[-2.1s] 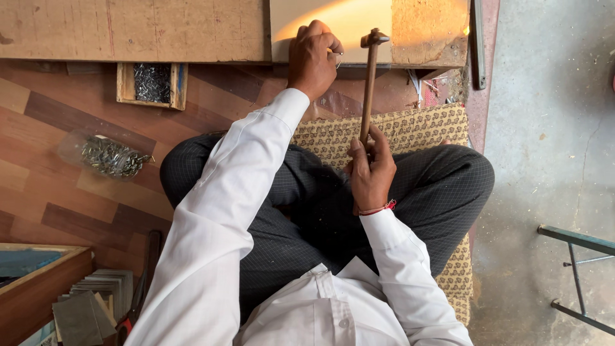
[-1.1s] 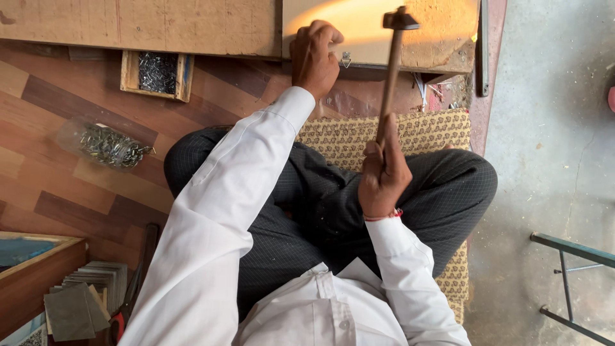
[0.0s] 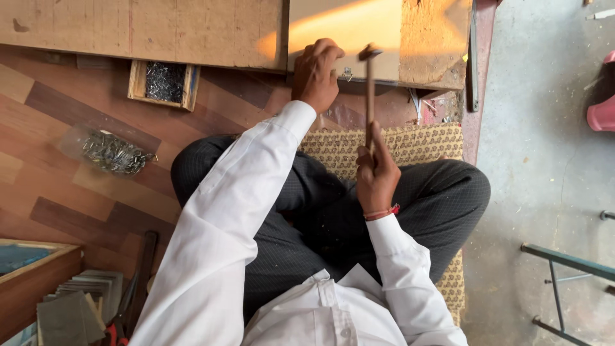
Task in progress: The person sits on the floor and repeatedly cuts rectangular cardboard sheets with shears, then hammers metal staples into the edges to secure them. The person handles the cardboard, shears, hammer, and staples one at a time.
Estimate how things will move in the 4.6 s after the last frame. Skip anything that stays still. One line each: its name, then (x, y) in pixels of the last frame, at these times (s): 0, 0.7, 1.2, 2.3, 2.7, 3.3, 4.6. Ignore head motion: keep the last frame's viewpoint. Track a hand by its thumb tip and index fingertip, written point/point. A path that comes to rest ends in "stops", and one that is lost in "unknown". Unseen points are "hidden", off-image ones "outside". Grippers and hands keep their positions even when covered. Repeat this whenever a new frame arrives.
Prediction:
small wooden-handled hammer: (370, 110) (367, 123) (369, 112) (403, 131) (410, 133) (360, 121) (357, 113)
tan rectangular cardboard sheet: (346, 27) (343, 38) (345, 39) (339, 12) (335, 12) (342, 24) (344, 19)
small metal hanger clip: (346, 74) (344, 79) (347, 82) (339, 62) (337, 68) (334, 75) (334, 75)
left hand: (331, 73)/(341, 59) (329, 74)/(318, 89) (333, 70)/(332, 86) (322, 45)/(315, 62) (348, 68)/(356, 59) (308, 54)/(283, 26) (314, 50)/(281, 9)
right hand: (362, 151)/(377, 126) (362, 162)/(375, 137) (371, 160)/(377, 132) (390, 145)/(409, 124) (390, 148)/(413, 128) (361, 156)/(370, 131) (365, 147)/(370, 121)

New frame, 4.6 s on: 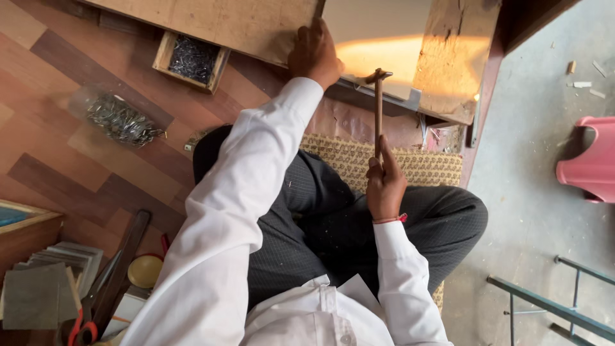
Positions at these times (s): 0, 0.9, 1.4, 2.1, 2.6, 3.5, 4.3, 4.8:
small wooden-handled hammer: (379, 129) (378, 127) (350, 213) (360, 156) stops
tan rectangular cardboard sheet: (375, 38) (376, 32) (375, 22) (432, 45) (443, 23) hidden hidden hidden
left hand: (339, 61)/(317, 15) (337, 66)/(312, 21) (339, 46)/(318, 27) (369, 110)/(362, 82) (402, 15)/(399, 8) outside (317, 8)/outside unknown
right hand: (375, 162)/(384, 138) (372, 159)/(381, 135) (350, 216)/(357, 193) (408, 122)/(405, 115) (466, 121)/(454, 113) (428, 126)/(418, 122) (416, 120)/(407, 121) (416, 110)/(408, 113)

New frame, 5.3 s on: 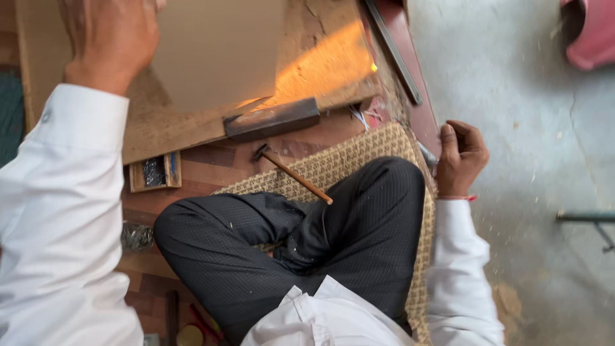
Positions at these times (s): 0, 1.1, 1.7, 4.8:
tan rectangular cardboard sheet: (213, 46) (214, 80) (201, 99) hidden
large metal shears: (429, 158) (510, 111) (347, 117) (243, 103)
left hand: (145, 1)/(148, 6) (142, 64)/(129, 55) (147, 99)/(88, 79) unknown
right hand: (446, 128)/(447, 124) (454, 146)/(467, 135) (325, 137)/(329, 139) (240, 150)/(265, 110)

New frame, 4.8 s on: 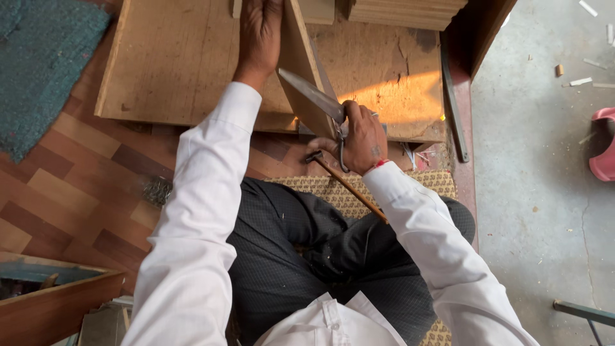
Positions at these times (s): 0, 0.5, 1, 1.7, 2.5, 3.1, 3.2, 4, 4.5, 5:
tan rectangular cardboard sheet: hidden (312, 79) (314, 77) (325, 67) (316, 66) (320, 80) (321, 84) (347, 107) (341, 102) (328, 91)
large metal shears: (329, 108) (330, 79) (350, 74) (380, 103) (372, 126) (366, 112) (366, 117) (422, 81) (433, 109) (496, 162)
right hand: (313, 148)/(347, 120) (309, 124)/(349, 95) (318, 111)/(358, 98) (337, 138)/(348, 128) (365, 155)/(388, 146) (352, 148)/(379, 130) (348, 154)/(377, 126) (372, 123)/(388, 104) (384, 134)/(405, 117) (467, 178)/(488, 175)

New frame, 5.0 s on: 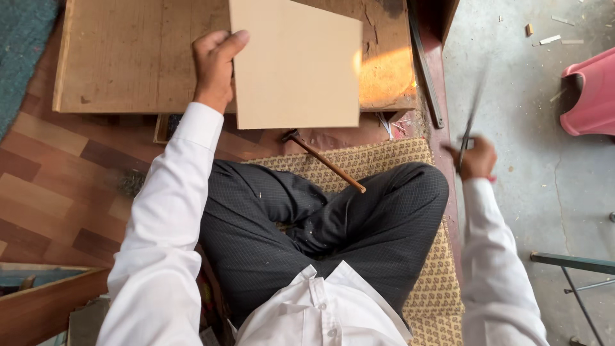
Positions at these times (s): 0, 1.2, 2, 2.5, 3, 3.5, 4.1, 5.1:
tan rectangular cardboard sheet: (296, 65) (314, 76) (315, 78) (314, 72) (312, 79) stops
left hand: (245, 34)/(244, 45) (291, 127)/(281, 121) (283, 114)/(281, 96) (282, 110)/(278, 92) (164, 137)/(154, 133) (201, 195)/(199, 189) (205, 137)/(206, 132) (183, 144)/(187, 138)
right hand: (443, 144)/(463, 139) (421, 141)/(432, 125) (359, 115)/(363, 96) (355, 110)/(363, 88) (353, 121)/(357, 111) (341, 140)/(343, 131) (323, 137)/(323, 131) (324, 109)/(323, 113)

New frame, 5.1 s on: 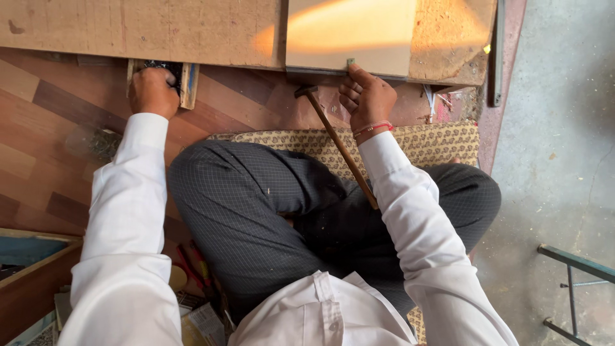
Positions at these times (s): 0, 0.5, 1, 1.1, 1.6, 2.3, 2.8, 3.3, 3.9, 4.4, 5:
small wooden-handled hammer: (338, 144) (338, 144) (338, 144) (338, 144) (338, 144) (338, 144) (338, 144) (338, 144) (393, 137) (377, 115) (373, 121)
left hand: (169, 87)/(173, 80) (161, 78)/(162, 77) (154, 82)/(152, 76) (155, 81)/(154, 75) (330, 51)/(332, 54) (348, 60)/(347, 59) (348, 59)/(348, 60) (351, 60)/(351, 64) (355, 57)/(355, 63) stops
right hand: (355, 66)/(352, 71) (354, 68)/(353, 74) (354, 69)/(355, 76) (354, 69)/(354, 77) (353, 69)/(354, 77) (353, 70)/(351, 77) (355, 69)/(351, 74) (340, 106)/(343, 102) (360, 191)/(387, 169) (368, 164)/(363, 152) (367, 154)/(363, 143)

